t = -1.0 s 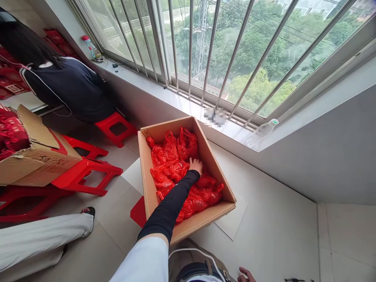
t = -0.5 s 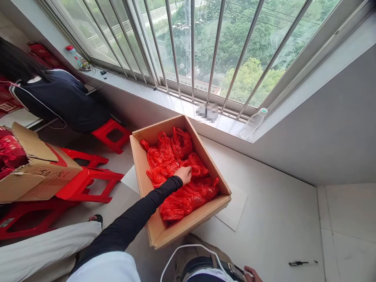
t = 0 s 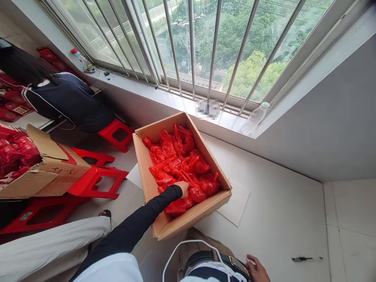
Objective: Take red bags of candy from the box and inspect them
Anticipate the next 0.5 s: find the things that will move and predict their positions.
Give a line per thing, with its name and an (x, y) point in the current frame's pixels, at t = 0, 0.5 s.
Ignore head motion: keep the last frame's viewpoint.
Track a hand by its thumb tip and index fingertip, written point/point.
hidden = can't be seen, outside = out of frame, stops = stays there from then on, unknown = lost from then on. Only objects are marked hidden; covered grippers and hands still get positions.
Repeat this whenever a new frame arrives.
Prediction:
left hand: (188, 191)/(189, 188) (203, 193)/(205, 189)

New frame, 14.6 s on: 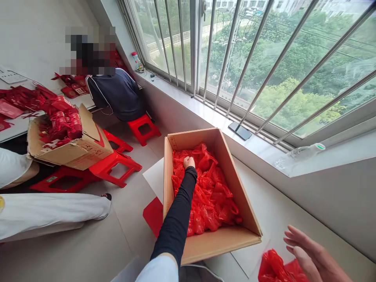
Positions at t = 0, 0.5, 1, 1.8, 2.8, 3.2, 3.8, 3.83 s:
red plastic bag of candy: hidden (206, 154) (206, 154) (234, 210) (237, 218) (234, 211) (220, 217) (220, 218)

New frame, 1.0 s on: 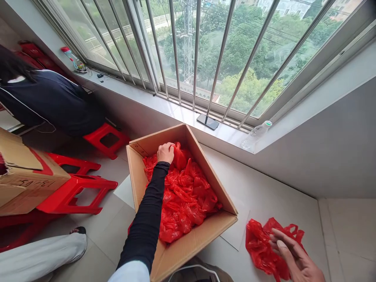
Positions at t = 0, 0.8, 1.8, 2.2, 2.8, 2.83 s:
red plastic bag of candy: (178, 157) (201, 213) (205, 220) (204, 212) (188, 226) (188, 227)
left hand: (172, 147)/(175, 146) (181, 185)/(174, 166) (209, 207)/(213, 206) (218, 231)/(215, 232) (199, 200)/(205, 207) (201, 205)/(204, 208)

